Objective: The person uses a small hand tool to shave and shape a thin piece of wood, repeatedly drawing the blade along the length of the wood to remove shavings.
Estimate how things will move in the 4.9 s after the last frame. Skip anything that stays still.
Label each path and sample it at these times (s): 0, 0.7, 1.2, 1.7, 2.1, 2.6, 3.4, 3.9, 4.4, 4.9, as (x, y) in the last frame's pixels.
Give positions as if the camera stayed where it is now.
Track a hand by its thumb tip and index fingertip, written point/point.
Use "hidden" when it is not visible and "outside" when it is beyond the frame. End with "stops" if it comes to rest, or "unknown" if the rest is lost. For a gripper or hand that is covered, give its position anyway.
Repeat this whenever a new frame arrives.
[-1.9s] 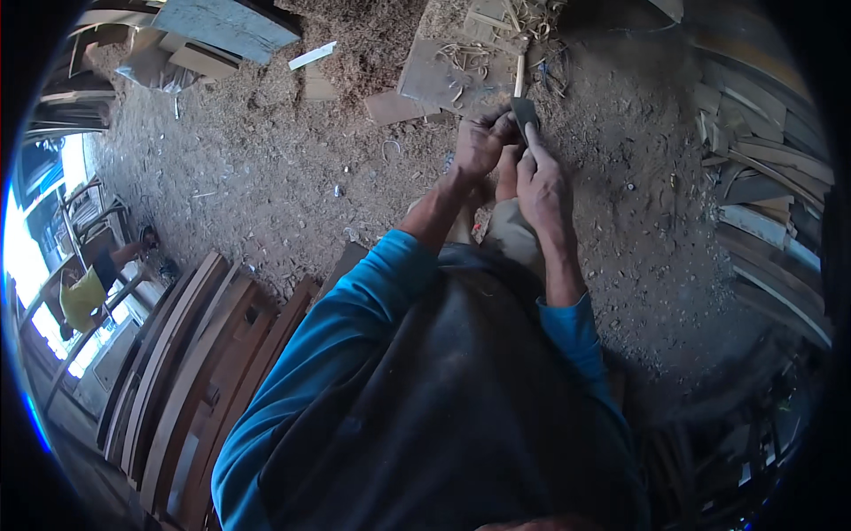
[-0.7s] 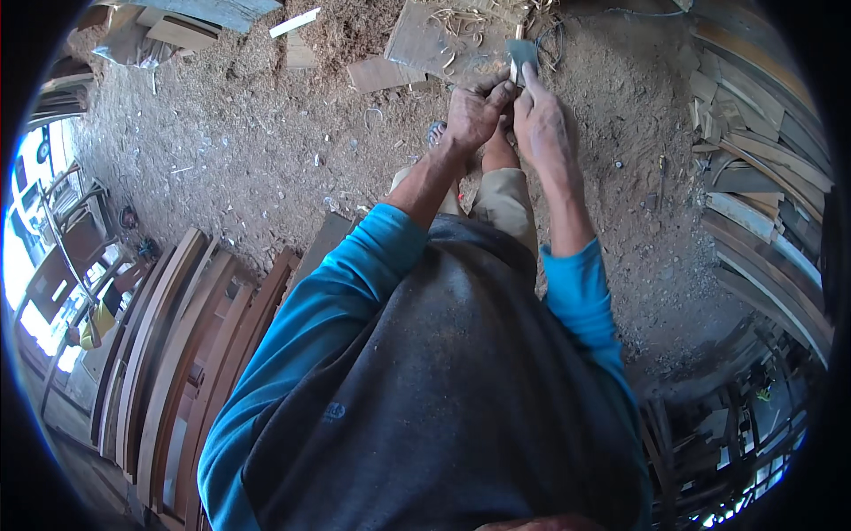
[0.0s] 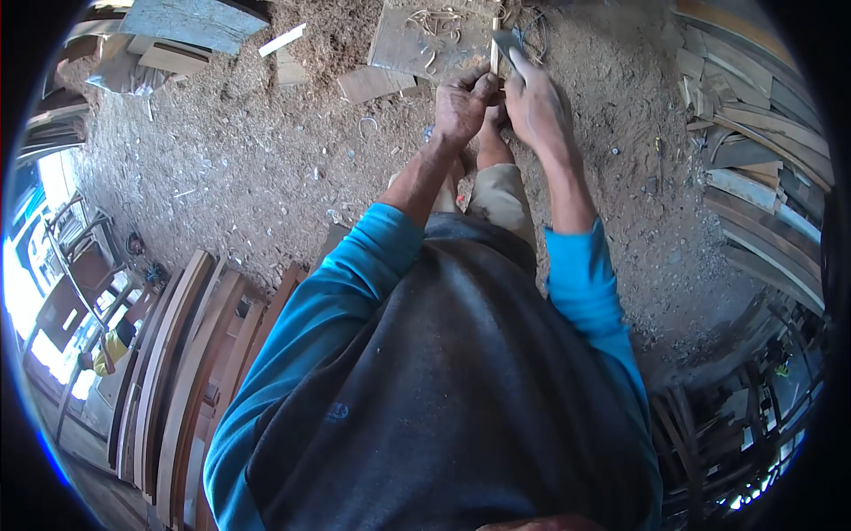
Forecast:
flat steel carving knife: (508, 45) (501, 58) (500, 57) (501, 76) (509, 28) (500, 73) (505, 30) (507, 32) (500, 42) (496, 55)
right hand: (512, 78)/(514, 58) (510, 88)/(509, 66) (512, 87)/(510, 67) (508, 112)/(508, 89) (516, 60)/(516, 41) (503, 110)/(507, 87) (512, 68)/(513, 49) (509, 64)/(512, 46) (501, 74)/(505, 56) (503, 87)/(503, 65)

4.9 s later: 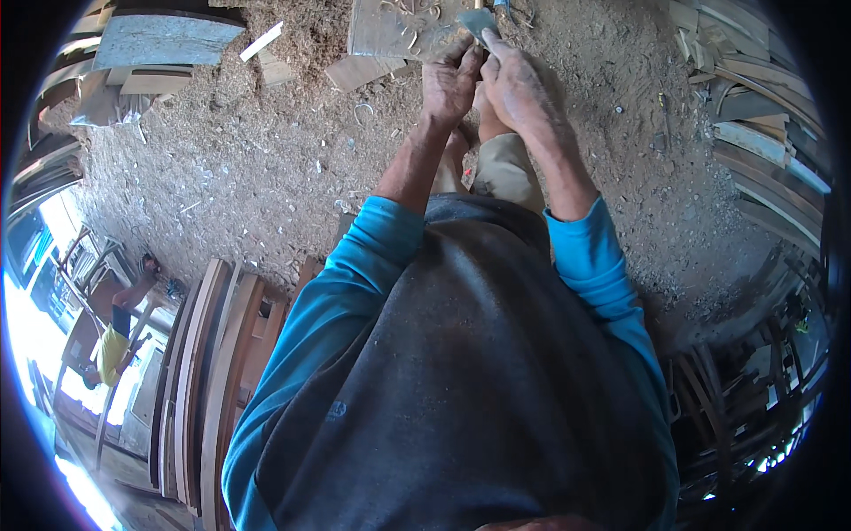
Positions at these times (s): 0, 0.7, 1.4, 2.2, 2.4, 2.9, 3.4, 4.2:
flat steel carving knife: (479, 25) (487, 10) (484, 33) (476, 46) (480, 26) (483, 50) (476, 40) (475, 37)
thin pale wooden stick: (479, 11) (473, 19) (471, 11) (471, 19) (470, 29) (471, 21) (470, 11) (471, 8)
right hand: (491, 57)/(489, 35) (494, 41)/(493, 20) (498, 67)/(495, 42) (482, 87)/(484, 61) (485, 53)/(486, 32) (495, 82)/(495, 59) (488, 69)/(489, 46) (491, 66)/(490, 46)

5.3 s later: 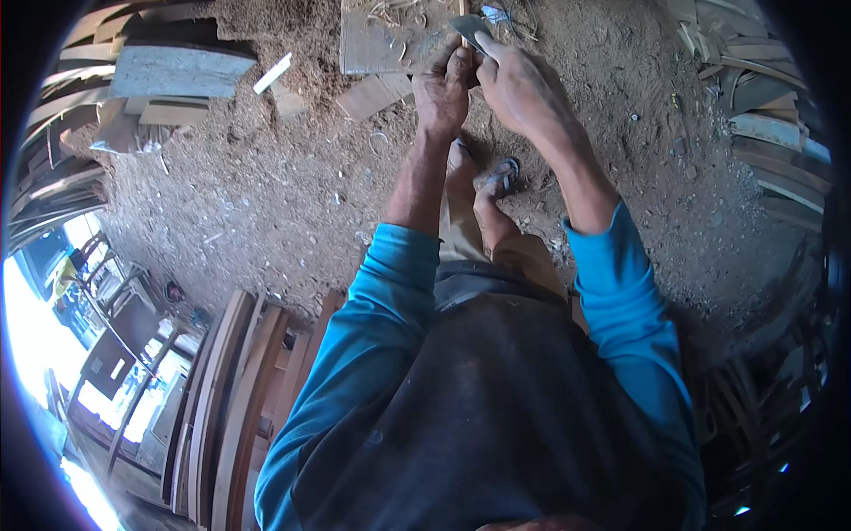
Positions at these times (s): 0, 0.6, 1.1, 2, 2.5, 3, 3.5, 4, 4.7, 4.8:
flat steel carving knife: (469, 29) (475, 48) (480, 63) (469, 28) (470, 48) (464, 19) (460, 39) (465, 44) (459, 24) (458, 19)
thin pale wooden stick: (464, 16) (471, 33) (470, 32) (456, 29) (458, 25) (458, 30) (458, 19) (461, 21) (461, 40) (461, 37)
right hand: (489, 56)/(489, 39) (492, 21)/(486, 5) (498, 105)/(496, 76) (490, 61)/(490, 40) (486, 85)/(486, 66) (478, 37)/(480, 24) (477, 74)/(479, 54) (486, 77)/(487, 58) (472, 53)/(476, 36) (468, 43)/(474, 27)

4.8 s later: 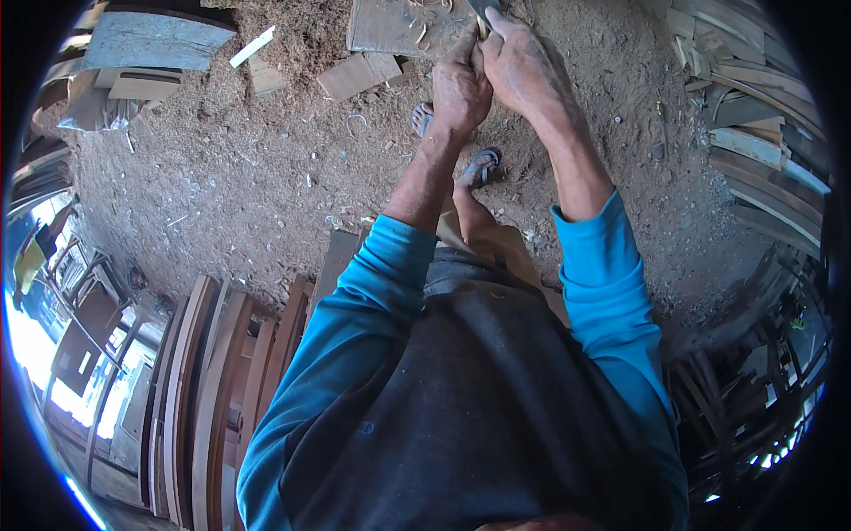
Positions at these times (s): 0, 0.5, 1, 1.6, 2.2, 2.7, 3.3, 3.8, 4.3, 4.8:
flat steel carving knife: (483, 7) (528, 10) (495, 38) (502, 4) (489, 26) outside (496, 16) outside (495, 41) (493, 35)
thin pale wooden stick: (481, 25) (484, 19) (486, 11) (492, 21) (491, 2) (491, 20) (489, 2) (491, 21) (486, 8) (491, 3)
left hand: (486, 45)/(480, 20) (493, 41)/(493, 27) (489, 48)/(492, 39) (495, 46)/(490, 25) (503, 57)/(495, 47) (494, 48)/(489, 29) (490, 43)/(487, 23) (497, 47)/(490, 27) (495, 50)/(486, 36) (498, 53)/(489, 45)
right hand: (492, 33)/(495, 16) (534, 41)/(529, 19) (507, 81)/(506, 55) (515, 21)/(513, 5) (501, 65)/(502, 42) (515, 24)/(514, 7) (509, 56)/(505, 36) (516, 20)/(510, 1) (513, 84)/(510, 57) (505, 77)/(509, 49)

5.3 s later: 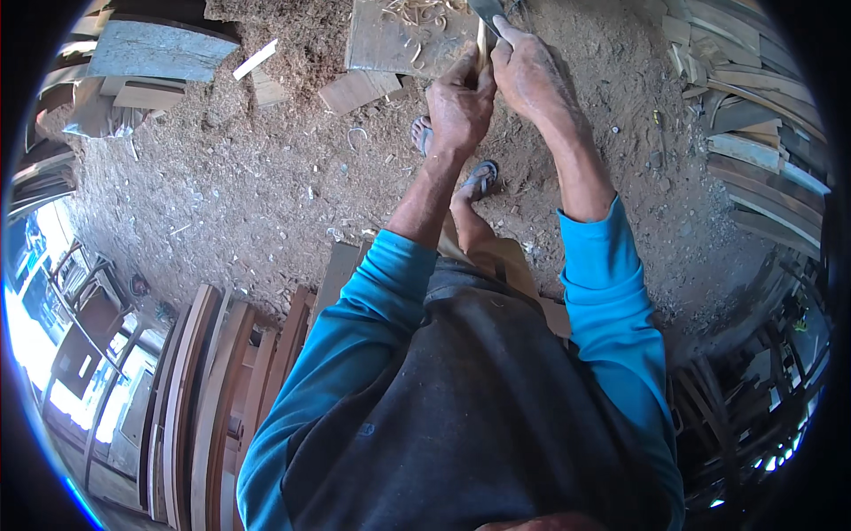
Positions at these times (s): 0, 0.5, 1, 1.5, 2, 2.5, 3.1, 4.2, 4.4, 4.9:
flat steel carving knife: (487, 11) (493, 35) (490, 16) (486, 36) (487, 15) (487, 42) (498, 33) (500, 19) (500, 20) (487, 46)
thin pale wooden stick: (481, 36) (482, 31) (481, 34) (485, 20) (483, 36) (480, 34) (479, 32) (478, 37) (482, 40) (476, 19)
left hand: (490, 69)/(473, 51) (490, 69)/(475, 54) (495, 69)/(472, 48) (494, 70)/(481, 57) (496, 67)/(478, 54) (492, 65)/(476, 72) (490, 66)/(474, 74) (472, 52)/(476, 54) (474, 53)/(481, 53) (475, 49)/(478, 43)
right hand: (506, 43)/(508, 26) (505, 77)/(507, 55) (502, 45)/(503, 36) (493, 73)/(497, 51) (502, 39)/(502, 20) (501, 76)/(501, 56) (512, 65)/(511, 43) (515, 53)/(513, 32) (518, 55)/(514, 32) (502, 85)/(501, 61)

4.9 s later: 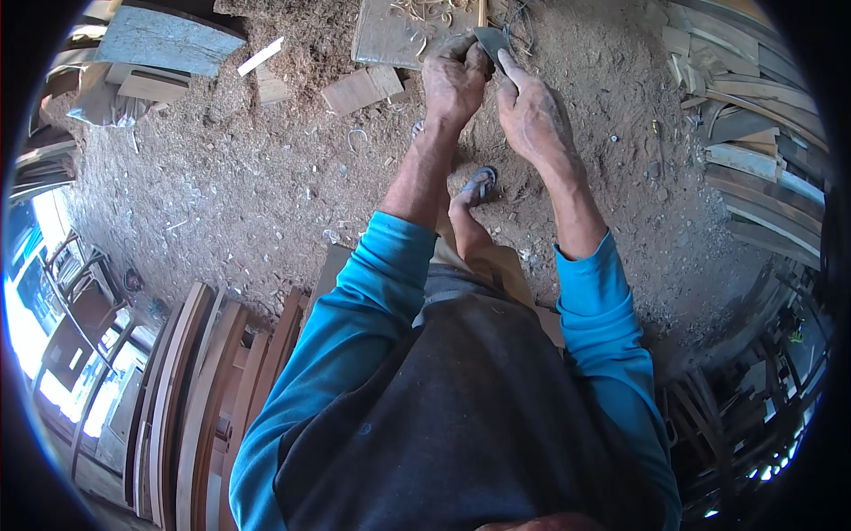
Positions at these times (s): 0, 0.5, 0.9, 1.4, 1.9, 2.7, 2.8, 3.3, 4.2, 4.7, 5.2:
flat steel carving knife: (492, 42) (495, 10) (489, 36) (497, 10) (494, 40) (493, 48) (492, 43) (489, 16) (495, 35) (495, 9) (498, 46)
right hand: (506, 80)/(506, 58) (510, 41)/(512, 20) (503, 75)/(504, 53) (525, 38)/(520, 25) (513, 76)/(511, 55) (512, 82)/(512, 60) (508, 82)/(507, 59) (501, 47)/(503, 34) (509, 71)/(507, 54) (508, 33)/(508, 22) (509, 83)/(510, 64)

